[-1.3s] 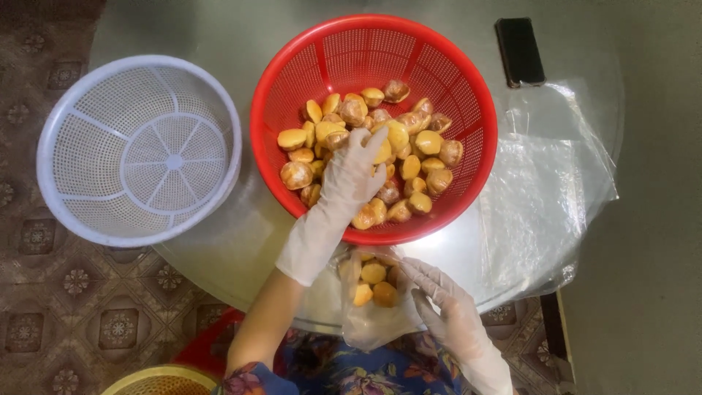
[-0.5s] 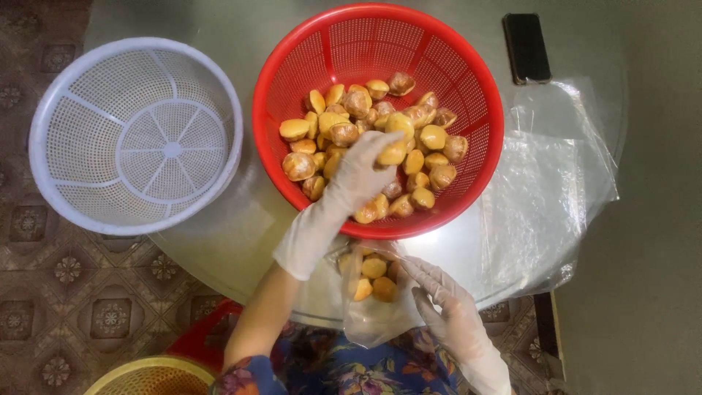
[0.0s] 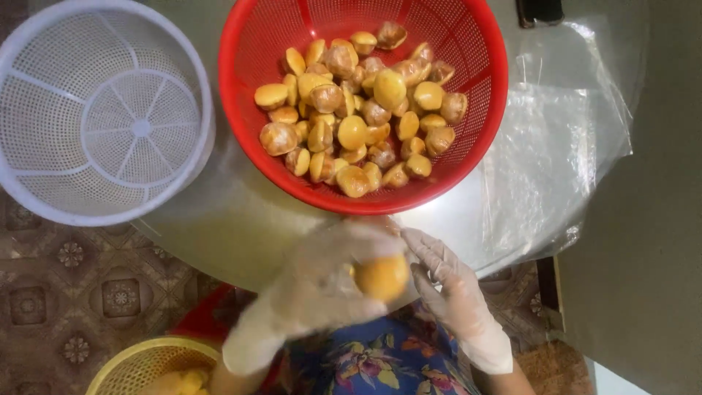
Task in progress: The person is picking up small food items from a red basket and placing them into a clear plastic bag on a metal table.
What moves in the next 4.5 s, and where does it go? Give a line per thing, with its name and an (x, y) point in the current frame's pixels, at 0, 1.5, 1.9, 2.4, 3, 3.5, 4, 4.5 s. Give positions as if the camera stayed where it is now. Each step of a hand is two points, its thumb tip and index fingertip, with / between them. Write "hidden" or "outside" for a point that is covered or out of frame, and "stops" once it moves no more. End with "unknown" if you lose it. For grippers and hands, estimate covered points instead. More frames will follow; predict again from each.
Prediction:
clear plastic bag of pastries: (386, 258) (386, 267) (373, 265) (373, 266) (372, 266) (372, 267) (374, 266) (372, 261)
round golden pastry: (381, 276) hidden (370, 249) stops
round browned pastry: (278, 138) (278, 138) (278, 138) (282, 123) (278, 131) (287, 213) (295, 296) (366, 316)
left hand: (388, 303)/(396, 248) (368, 231)/(382, 219) (342, 209)/(334, 246) (277, 153)/(294, 142) (294, 138)/(280, 105) (299, 227)/(303, 174) (305, 314)/(307, 273) (376, 333)/(377, 291)

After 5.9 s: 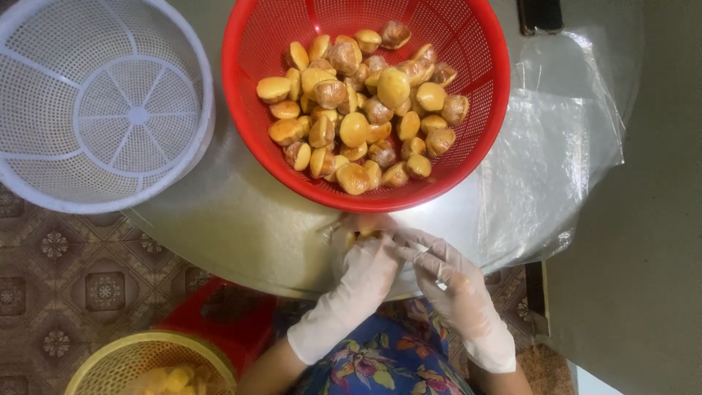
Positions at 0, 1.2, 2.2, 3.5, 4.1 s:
clear plastic bag of pastries: (367, 252) (371, 252) (374, 261) (381, 254) (383, 257)
round golden pastry: (321, 132) (321, 132) (324, 128) (377, 260) (375, 258)
left hand: (384, 244)/(382, 240) (386, 257)/(379, 263) (331, 141)/(318, 131) (371, 275)/(372, 255) (372, 266)/(370, 267)
right hand: (415, 265)/(393, 247) (417, 263)/(405, 240) stops

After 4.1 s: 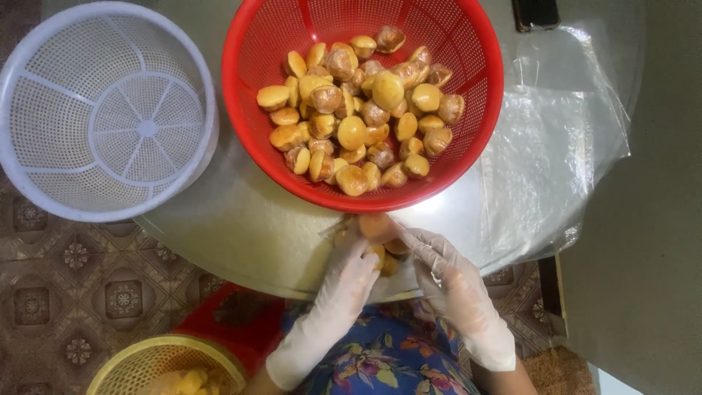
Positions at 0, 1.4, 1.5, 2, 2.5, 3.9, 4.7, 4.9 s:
round yellow pastry: (387, 90) (387, 90) (387, 90) (387, 90) (387, 90) (380, 92) (366, 242) hidden
left hand: (372, 265)/(370, 266) (381, 277)/(376, 232) (380, 275)/(373, 234) (380, 271)/(372, 277) (339, 271)/(330, 247) (344, 267)/(357, 245) (340, 263)/(354, 238) (340, 263)/(354, 239)
right hand: (419, 264)/(401, 234) (414, 266)/(395, 234) (415, 265)/(396, 235) (417, 266)/(400, 233) (404, 297)/(391, 282) (377, 109)/(385, 73) (362, 253)/(364, 257) (353, 251)/(346, 250)

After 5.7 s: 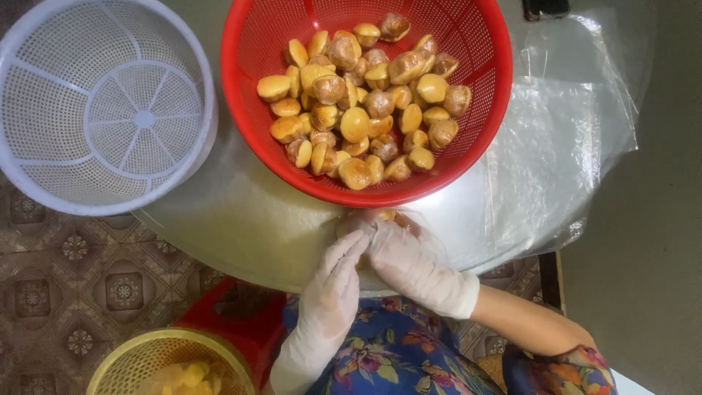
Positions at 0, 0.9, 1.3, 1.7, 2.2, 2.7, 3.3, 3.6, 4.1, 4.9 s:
left hand: (347, 263)/(362, 238) (348, 260)/(364, 238) (349, 261)/(362, 240) (350, 266)/(364, 244) (351, 271)/(366, 262) (352, 272)/(367, 258) (354, 272)/(368, 257) (359, 271)/(371, 249) (361, 263)/(357, 239) (351, 271)/(356, 237)
right hand: (392, 208)/(374, 202) (389, 213)/(366, 207) (394, 214)/(370, 207) (379, 238)/(368, 217) (403, 240)/(382, 216) (392, 231)/(396, 231) (398, 233)/(389, 222) (392, 234)/(387, 227) (375, 254)/(378, 248) (396, 147)/(392, 100)

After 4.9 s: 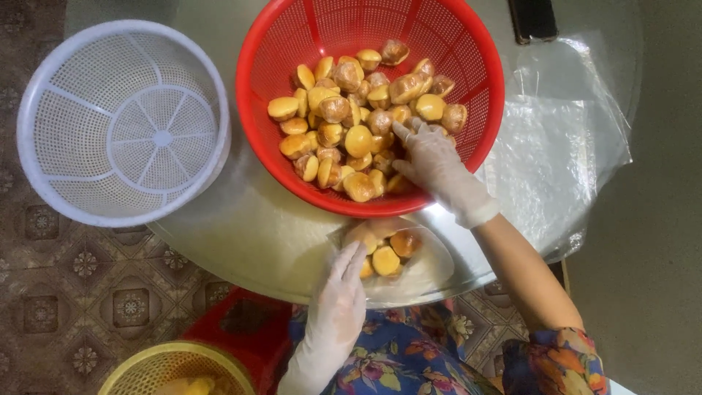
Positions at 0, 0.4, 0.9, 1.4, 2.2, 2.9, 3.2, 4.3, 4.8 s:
round browned pastry: hidden hidden hidden hidden hidden (407, 144) (408, 173) hidden hidden
right hand: (397, 161)/(393, 117) (401, 167)/(398, 150) (402, 164)/(411, 161) (411, 172)/(404, 166) (417, 179)/(404, 171) (410, 131)/(397, 132) (417, 185)/(392, 165) (378, 237)/(391, 230) (375, 236)/(382, 230)

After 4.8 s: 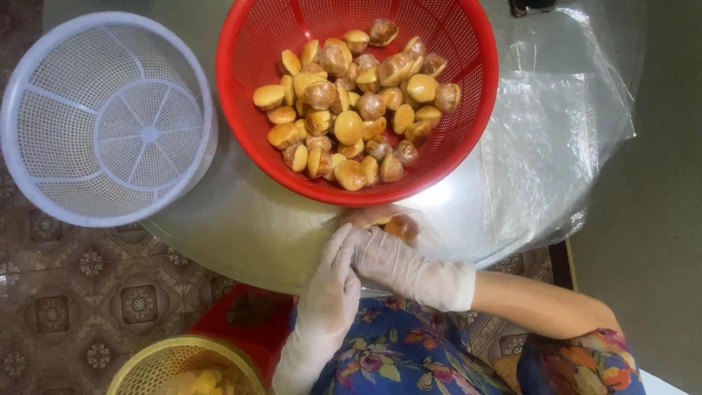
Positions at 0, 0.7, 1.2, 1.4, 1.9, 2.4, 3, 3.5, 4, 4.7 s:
round browned pastry: (419, 132) (419, 132) (417, 130) (416, 130) (419, 131) (416, 124) (385, 259) (380, 269) stops
left hand: (347, 269)/(355, 232) (347, 272)/(356, 233) (344, 273)/(352, 230) (343, 270)/(351, 231) (363, 283)/(363, 261) (353, 312)/(384, 275) (354, 303)/(375, 295) (361, 300)/(377, 290) (362, 302)/(377, 290) (368, 300)/(377, 299)
right hand: (365, 230)/(372, 223) (368, 249)/(370, 261) (405, 148)/(399, 121) (408, 146)/(404, 120) (430, 137)/(406, 128) (418, 143)/(416, 135) (381, 254)/(374, 271) (378, 253)/(374, 264) (383, 248)/(364, 242) (380, 230)/(368, 235)

